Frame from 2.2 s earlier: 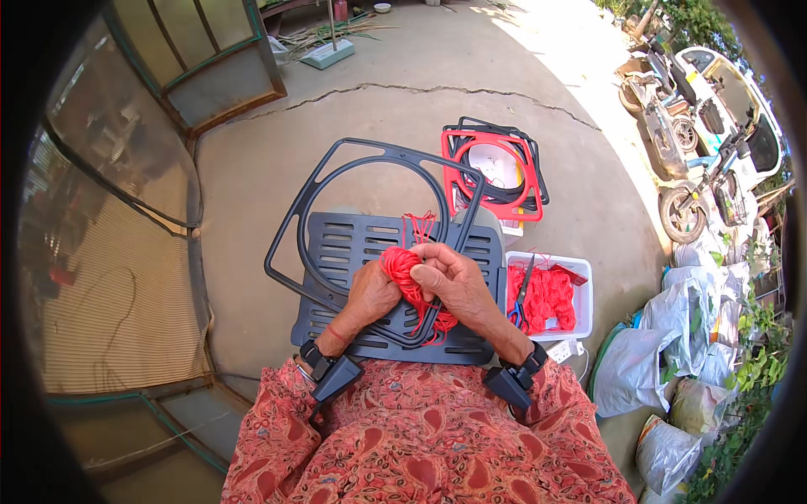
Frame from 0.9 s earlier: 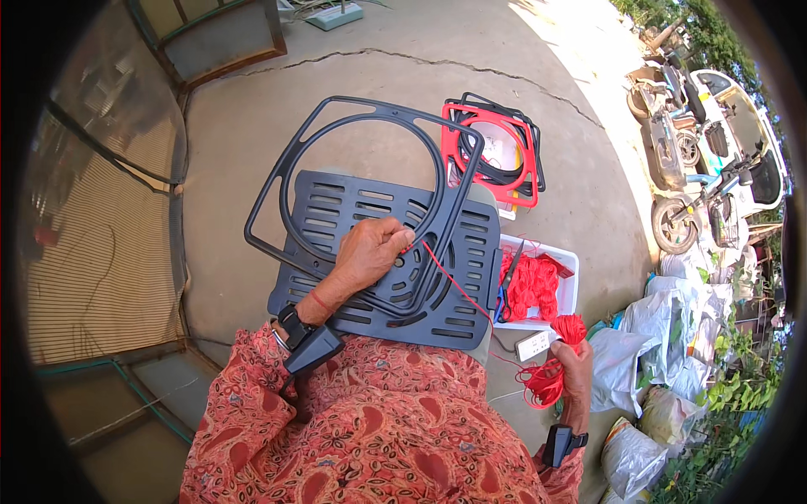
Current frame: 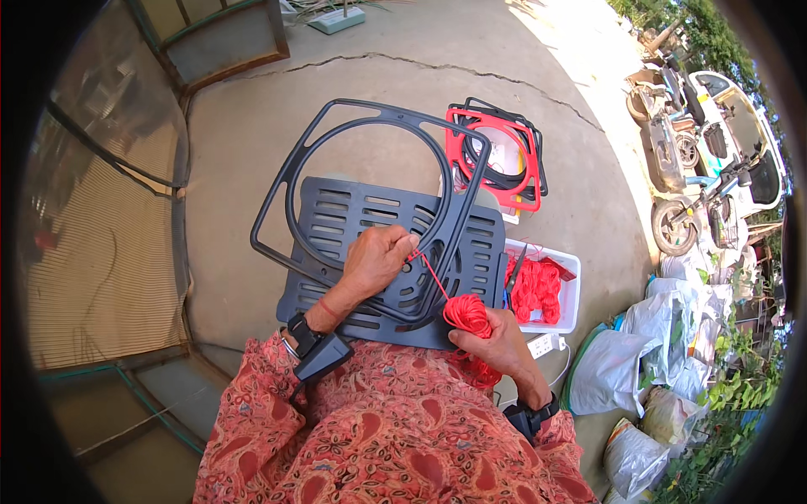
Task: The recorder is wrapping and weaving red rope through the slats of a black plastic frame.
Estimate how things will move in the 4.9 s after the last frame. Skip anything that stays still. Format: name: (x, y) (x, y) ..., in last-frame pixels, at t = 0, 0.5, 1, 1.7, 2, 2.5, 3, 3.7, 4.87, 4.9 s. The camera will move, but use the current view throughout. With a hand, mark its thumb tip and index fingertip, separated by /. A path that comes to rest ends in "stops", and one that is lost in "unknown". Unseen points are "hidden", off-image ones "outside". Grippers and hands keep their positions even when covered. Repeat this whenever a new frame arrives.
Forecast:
red rope bundle: (470, 330) (633, 332) (434, 95) (420, 174) (431, 215) (423, 258) (423, 244) (419, 267) (578, 364) (576, 358)
left hand: (415, 240)/(404, 252) (424, 269)/(416, 253) (427, 269)/(409, 274) (421, 292)/(404, 298) (420, 295)/(400, 299) (429, 282)/(413, 282) (425, 272)/(414, 276) (413, 263)/(404, 263) (414, 248)/(399, 258) (413, 248)/(399, 259)
right hand: (453, 337)/(459, 330) (620, 340)/(622, 328) (401, 110)/(415, 76) (427, 207)/(407, 202) (433, 244)/(404, 240) (434, 262)/(416, 259) (417, 314)/(423, 310) (436, 248)/(423, 241) (577, 349)/(581, 349) (571, 343)/(575, 341)

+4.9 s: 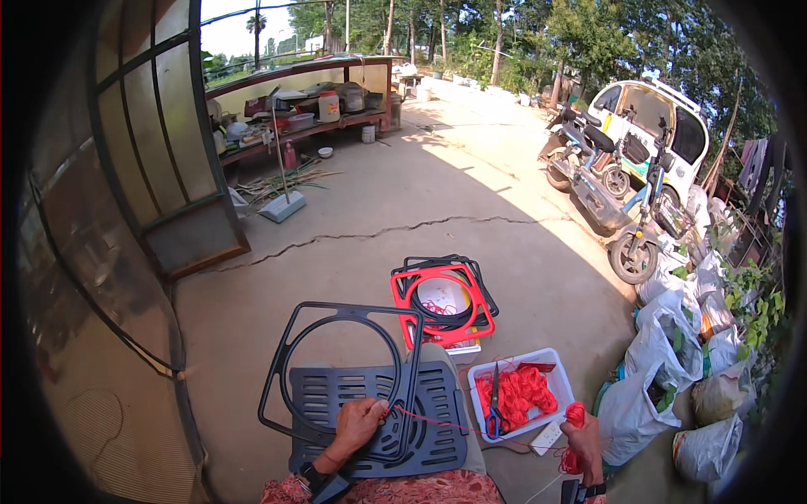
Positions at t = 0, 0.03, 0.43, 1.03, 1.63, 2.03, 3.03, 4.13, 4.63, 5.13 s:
red rope bundle: (571, 435) (564, 432) (439, 447) (517, 435) (379, 337) (368, 344) (385, 348) (395, 383) (398, 415) (404, 398)
black plastic frame with ring: (342, 379) (342, 379) (339, 378) (347, 379) (345, 379) (344, 376) (350, 378) (348, 377) (350, 378) (360, 378)
left hand: (386, 404)/(379, 414) (386, 404)/(379, 414) (383, 403)/(378, 414) (399, 416)/(390, 409) (399, 417)/(390, 420) (395, 412)/(391, 420) (391, 414)/(387, 421) (389, 420)/(385, 424) (392, 407)/(389, 412) (403, 407)/(398, 413)
right hand: (564, 425)/(569, 422) (554, 423)/(558, 421) (418, 449)/(415, 438) (485, 451)/(490, 427) (347, 346)/(350, 320) (367, 347)/(356, 324) (389, 367)/(384, 367) (395, 387)/(385, 387) (389, 390)/(385, 388) (412, 435)/(411, 431)

